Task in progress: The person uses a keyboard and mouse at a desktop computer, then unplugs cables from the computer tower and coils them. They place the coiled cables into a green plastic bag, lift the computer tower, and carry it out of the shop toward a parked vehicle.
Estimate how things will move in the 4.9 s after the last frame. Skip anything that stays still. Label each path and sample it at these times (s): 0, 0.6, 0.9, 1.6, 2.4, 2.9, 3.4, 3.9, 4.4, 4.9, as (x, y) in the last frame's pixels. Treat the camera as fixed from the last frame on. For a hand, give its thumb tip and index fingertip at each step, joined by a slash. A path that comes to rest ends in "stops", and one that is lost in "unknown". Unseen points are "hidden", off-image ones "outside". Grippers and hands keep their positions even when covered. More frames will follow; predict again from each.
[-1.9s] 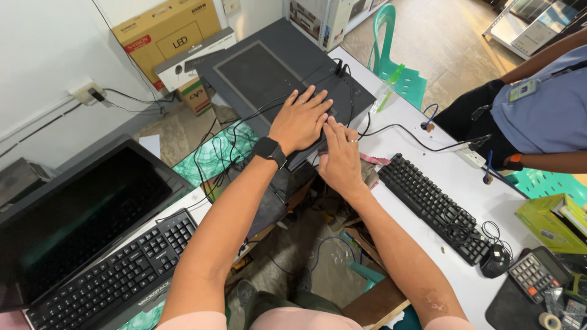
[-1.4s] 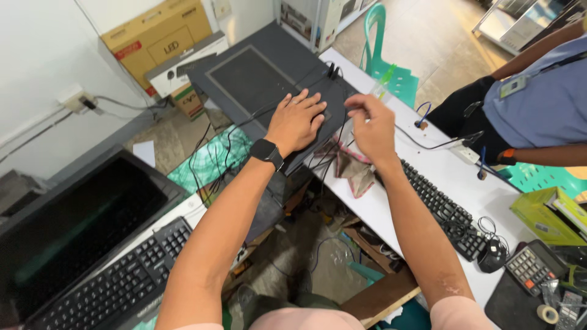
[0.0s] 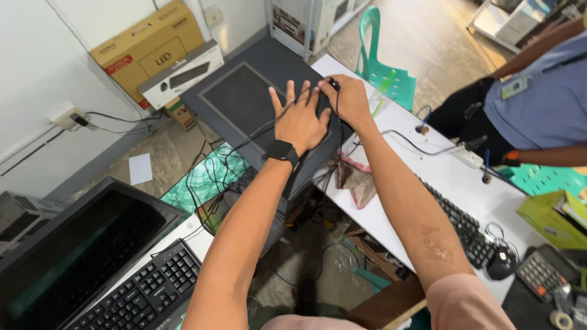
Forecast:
keyboard and mouse USB cables: (331, 84) (332, 80) (332, 77) (344, 70) (215, 197) (188, 233) (169, 268) (169, 268) hidden hidden
left hand: (326, 112)/(314, 88) (327, 109)/(315, 86) (330, 108)/(318, 85) (335, 105)/(328, 109) (234, 206)/(219, 178) (195, 230)/(198, 218) outside/(163, 302) outside outside outside
right hand: (322, 83)/(325, 81) (326, 76)/(326, 77) (328, 75)/(330, 78) (342, 64)/(340, 66) (224, 195)/(223, 185) (206, 251)/(200, 224) outside outside outside outside

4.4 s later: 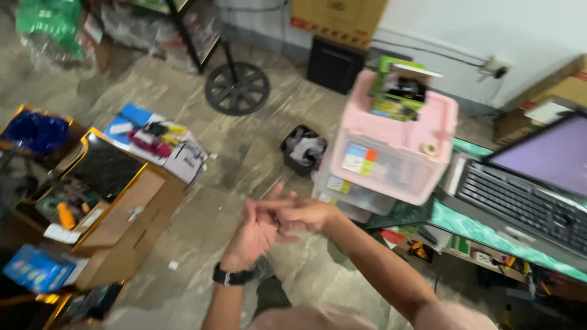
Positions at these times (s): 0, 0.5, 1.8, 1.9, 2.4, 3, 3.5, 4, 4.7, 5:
black monitor cable: hidden hidden hidden hidden (559, 214) (559, 214) (559, 214) (577, 211) outside outside
left hand: (248, 205)/(281, 183) (246, 131)/(246, 119) (407, 43)/(408, 50) (421, 52)/(423, 60) (506, 89)/(506, 96) outside outside outside outside outside
right hand: (281, 220)/(249, 209) (254, 135)/(252, 112) (412, 57)/(426, 64) (427, 66)/(440, 76) (506, 105)/(529, 118) (585, 167)/outside outside/(585, 231) (584, 232)/(577, 230) (585, 220)/(578, 214) (569, 208)/(559, 208)

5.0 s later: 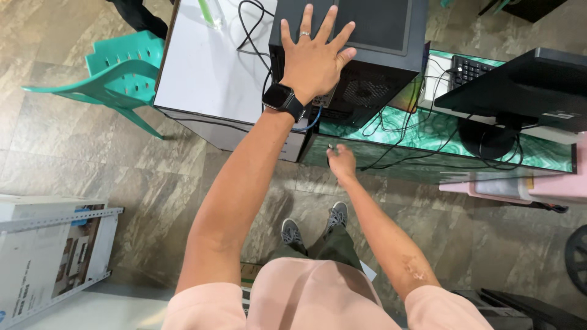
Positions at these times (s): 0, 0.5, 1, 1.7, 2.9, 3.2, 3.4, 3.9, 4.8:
black power cord: (249, 32) (249, 32) (249, 32) (249, 32) (249, 32) (249, 32) (249, 32) (249, 41) (264, 63)
black monitor cable: (333, 152) (377, 170) stops
blue network cable: (314, 121) (309, 126) (311, 125) (258, 141) (236, 166) stops
left hand: (350, 51)/(350, 23) (352, 51)/(351, 23) (353, 51)/(353, 23) (363, 55)/(363, 28) outside outside outside outside (246, 5)/outside
right hand: (326, 145)/(330, 146) (325, 99)/(317, 100) (324, 102)/(320, 105) (296, 142)/(297, 136) (264, 30)/(261, 28) (254, 23)/(254, 12) (241, 31)/(251, 14) (234, 35)/(246, 20) (251, 1)/(260, 14)

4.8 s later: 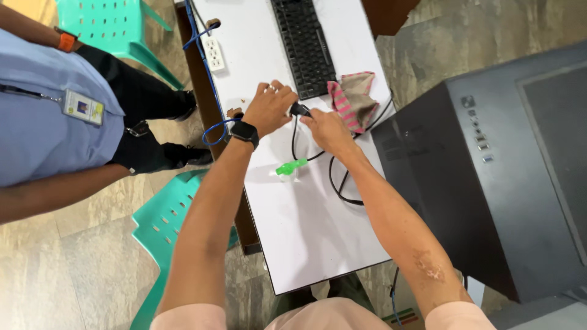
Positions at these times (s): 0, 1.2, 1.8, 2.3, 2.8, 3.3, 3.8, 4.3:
black power cord: (316, 151) (324, 150) (324, 153) (329, 154) (357, 139) (348, 169) (361, 193) (331, 208)
white plug adapter: (287, 108) (312, 137) (314, 141) (305, 139) stops
left hand: (288, 116)/(293, 102) (311, 141)/(317, 130) (311, 145)/(319, 135) (304, 147)/(312, 122) (332, 94)/(333, 80) (337, 166)/(330, 146) (338, 221)/(343, 194) (363, 259)/(317, 225)
right hand: (303, 119)/(313, 123) (326, 149)/(332, 155) (325, 156)/(330, 162) (326, 180)/(344, 172) (363, 171)/(366, 176) (389, 208)/(384, 200) (440, 235)/(419, 228) (411, 268)/(402, 260)

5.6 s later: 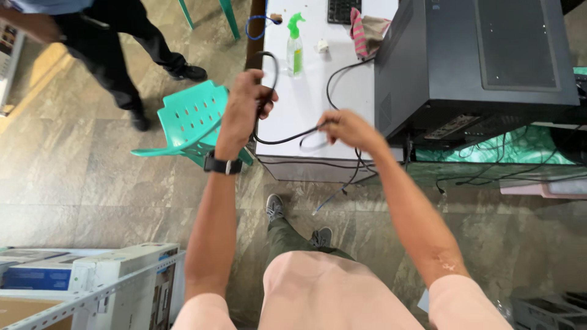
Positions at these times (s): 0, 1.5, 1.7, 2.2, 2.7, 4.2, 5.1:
black power cord: (271, 124) (324, 111) (318, 126) (321, 172) (351, 167) (372, 161) (383, 170)
blue network cable: (328, 199) (328, 199) (328, 199) (387, 110) hidden (334, 190) hidden
thin black cable with plug: (330, 90) (330, 90) (330, 90) (344, 82) (336, 107) stops
left hand: (248, 74)/(266, 76) (339, 92)/(335, 92) (325, 108)/(323, 109) (335, 168)/(331, 169) (369, 161)/(364, 169) (359, 160)/(386, 125) (369, 180)/(386, 156)
right hand: (321, 127)/(320, 129) (385, 155)/(375, 149) (362, 190)/(361, 165) (344, 133)/(350, 143) (400, 148)/(403, 144) (380, 149)/(371, 146) (406, 184)/(398, 184)

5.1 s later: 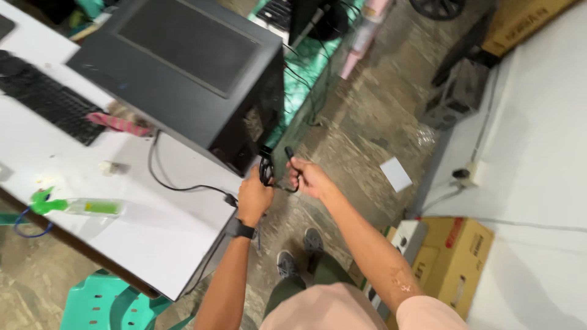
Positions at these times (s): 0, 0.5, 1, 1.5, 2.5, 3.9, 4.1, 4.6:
black power cord: (269, 169) (348, 134) (427, 55) outside outside outside outside outside
left hand: (270, 186)/(257, 160) (363, 121)/(356, 133) (442, 43)/(440, 32) outside outside outside outside (271, 13)/(268, 15)
right hand: (291, 156)/(288, 163) (371, 125)/(365, 123) (433, 66)/(422, 56) outside outside outside outside outside

